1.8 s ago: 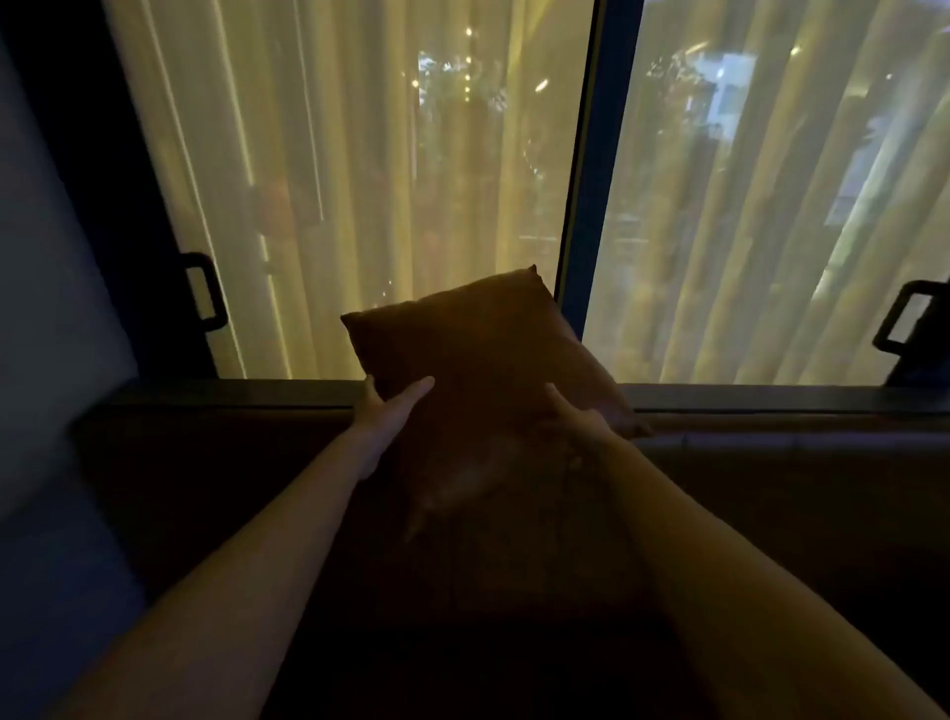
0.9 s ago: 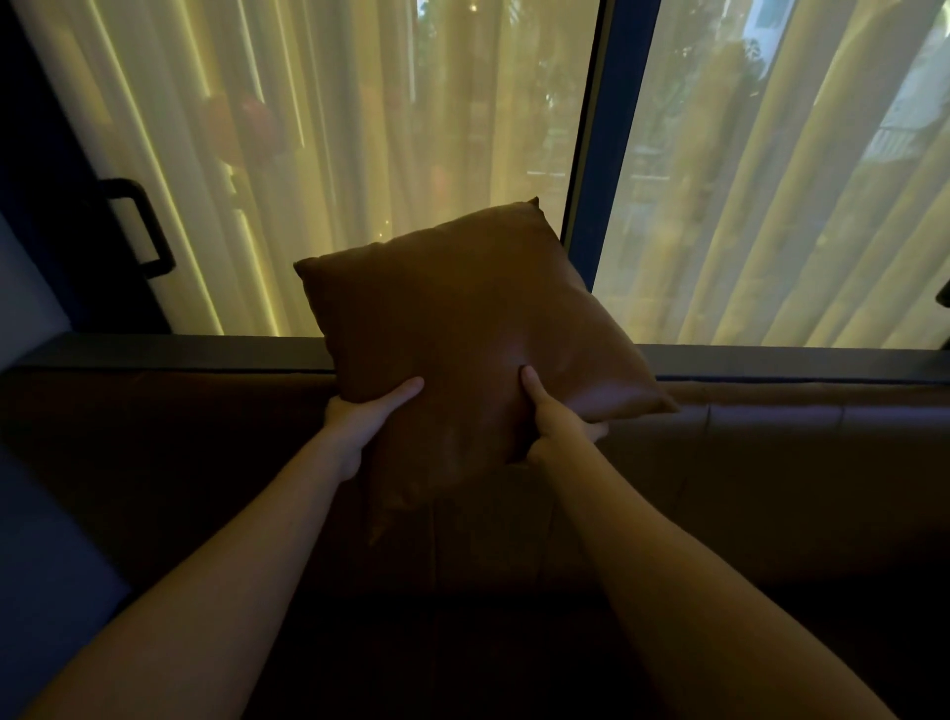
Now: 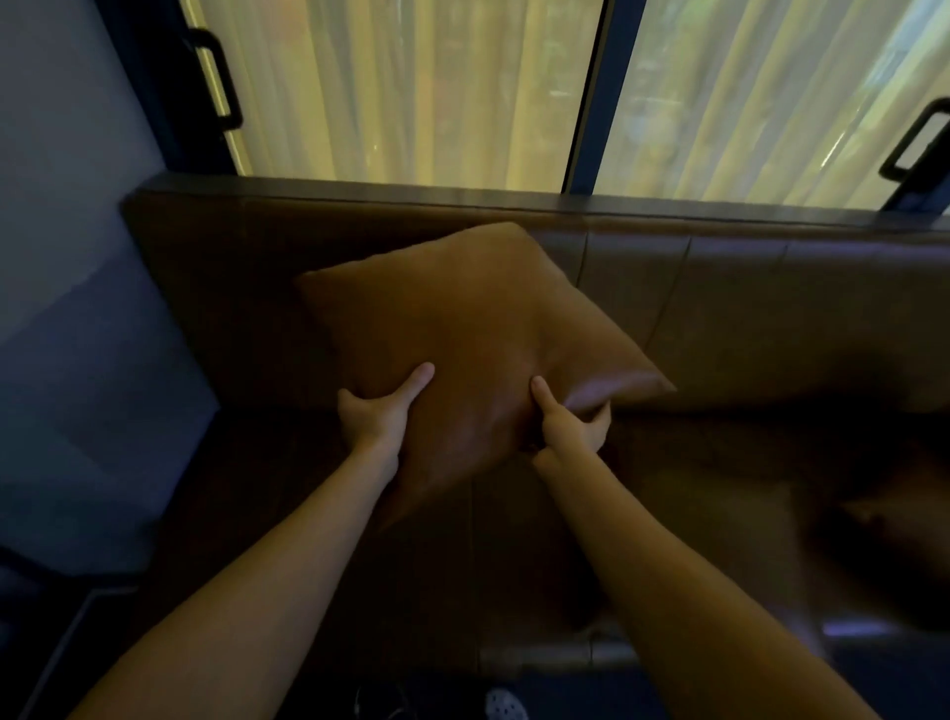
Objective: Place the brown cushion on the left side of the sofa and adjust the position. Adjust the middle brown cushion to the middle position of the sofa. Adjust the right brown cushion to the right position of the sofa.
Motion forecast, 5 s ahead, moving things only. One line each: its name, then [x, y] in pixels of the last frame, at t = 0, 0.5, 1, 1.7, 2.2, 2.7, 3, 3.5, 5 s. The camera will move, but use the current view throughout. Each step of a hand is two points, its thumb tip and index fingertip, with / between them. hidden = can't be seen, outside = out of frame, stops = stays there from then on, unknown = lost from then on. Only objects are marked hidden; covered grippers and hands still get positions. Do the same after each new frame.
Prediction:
tan brown leather cushion: [468, 356] [449, 489] [445, 515] [436, 516] [436, 516] [436, 516] [436, 516] [436, 516] hidden
dark brown leather cushion: [720, 557] [720, 557] [720, 557] [720, 557] [712, 564] [705, 547] [688, 491] [664, 504] [605, 468]
reddish brown leather cushion: [908, 527] [908, 527] [908, 527] [908, 527] [908, 527] [908, 527] [908, 527] [908, 527] outside
left hand: [431, 364]/[359, 375] [416, 500]/[360, 501] [418, 545]/[366, 529] [622, 512]/[591, 506] [680, 528]/[611, 504] [681, 522]/[613, 492] [667, 465]/[601, 437] [636, 471]/[590, 445] outside/[875, 478]
right hand: [528, 381]/[602, 400] [483, 518]/[543, 523] [482, 553]/[521, 543] [671, 517]/[693, 506] [768, 540]/[799, 555] [767, 530]/[798, 527] [744, 475]/[777, 472] [717, 483]/[750, 486] outside

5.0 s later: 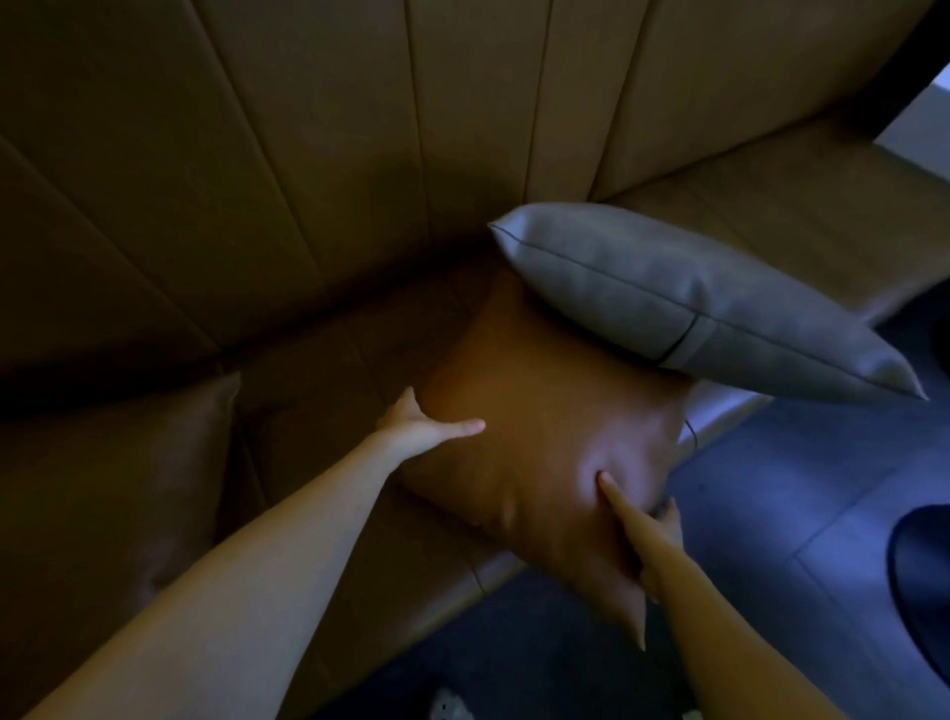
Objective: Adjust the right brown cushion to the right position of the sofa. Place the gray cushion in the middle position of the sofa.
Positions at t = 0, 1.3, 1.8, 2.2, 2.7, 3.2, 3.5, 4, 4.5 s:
reddish brown leather cushion: [546, 438] [376, 421] [387, 395] stops
gray cushion: [698, 304] [698, 304] [698, 304] [698, 304] [633, 319] [685, 248] [664, 265] [661, 259] [671, 260]
left hand: [481, 419]/[410, 384] [287, 399]/[242, 373] [371, 306]/[340, 297] [560, 264]/[499, 246] [584, 269]/[500, 254] [622, 214]/[560, 178] [626, 266]/[584, 226] [598, 232]/[531, 255] [618, 227]/[538, 285]
right hand: [592, 471]/[645, 491] [403, 436]/[471, 459] [492, 315]/[556, 328] [659, 297]/[709, 314] [709, 322]/[735, 362] [740, 268]/[774, 292] [711, 299]/[762, 312] [721, 208]/[741, 207] [689, 194]/[682, 204]

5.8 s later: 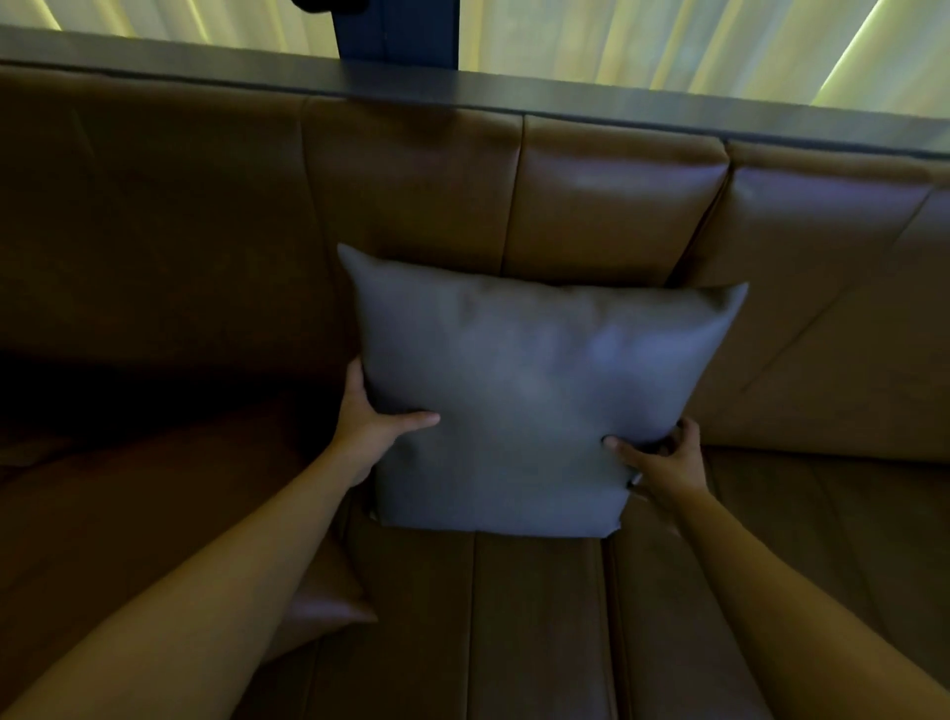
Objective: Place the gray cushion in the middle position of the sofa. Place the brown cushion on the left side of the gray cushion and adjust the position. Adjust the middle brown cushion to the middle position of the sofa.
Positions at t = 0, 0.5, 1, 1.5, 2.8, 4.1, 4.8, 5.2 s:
reddish brown leather cushion: [163, 542] [163, 542] [163, 542] [177, 570] [224, 382] [267, 389] stops
gray cushion: [522, 398] [527, 398] [449, 448] stops
left hand: [440, 415]/[376, 352] [439, 411]/[376, 347] [314, 406]/[297, 387] [89, 482]/[26, 467] [81, 350]/[61, 319] outside outside outside
right hand: [608, 441]/[657, 408] [603, 435]/[657, 408] [511, 453]/[518, 449] [205, 481]/[267, 474] [252, 405]/[349, 374] outside outside outside

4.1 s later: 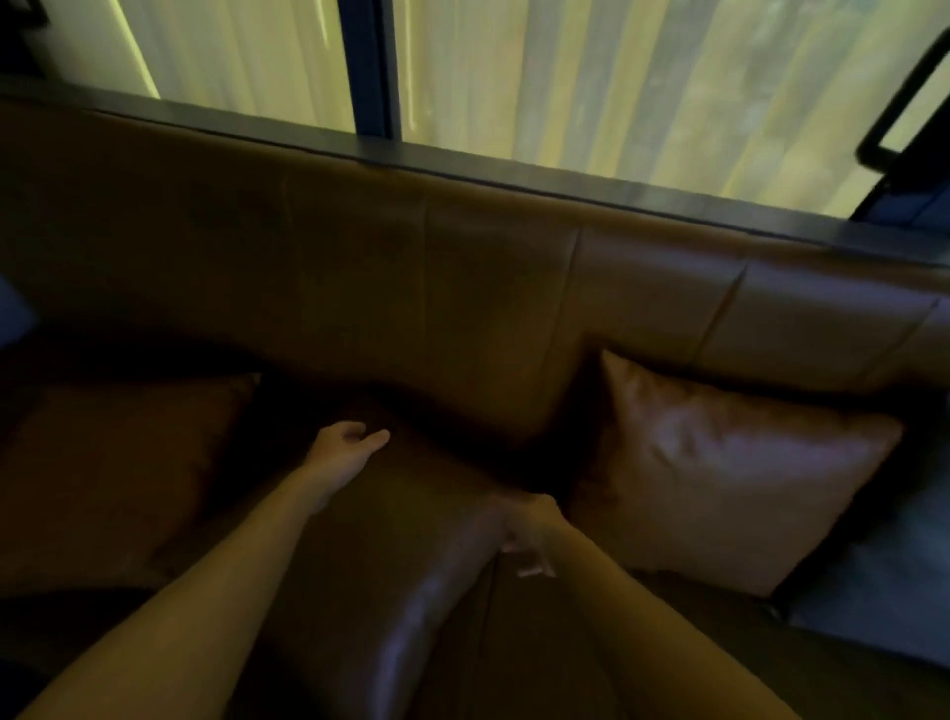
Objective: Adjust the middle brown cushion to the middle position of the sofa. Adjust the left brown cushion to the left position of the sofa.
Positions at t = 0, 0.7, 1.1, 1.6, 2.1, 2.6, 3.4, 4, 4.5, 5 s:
tan brown leather cushion: [111, 475] [111, 475] [111, 475] [111, 475] [111, 475] [111, 475] [111, 475] [28, 437] [127, 321] [172, 318]
dark brown leather cushion: [371, 557] [364, 549] [385, 507] [455, 413] [456, 413] [474, 417] stops
left hand: [387, 429]/[366, 424] [323, 488]/[291, 459] [324, 480]/[290, 438] [383, 414]/[358, 381] [377, 417]/[349, 385] [212, 356]/[217, 362] outside [34, 397]/[36, 409] [103, 306]/[104, 297] [158, 320]/[151, 308]
right hand: [491, 500]/[498, 507] [407, 548]/[476, 561] [435, 524]/[503, 508] [514, 455]/[573, 423] [519, 448]/[572, 427] [399, 383]/[418, 388] [119, 432]/[165, 445] [142, 428]/[232, 422] [200, 358]/[305, 352] [242, 362]/[329, 349]

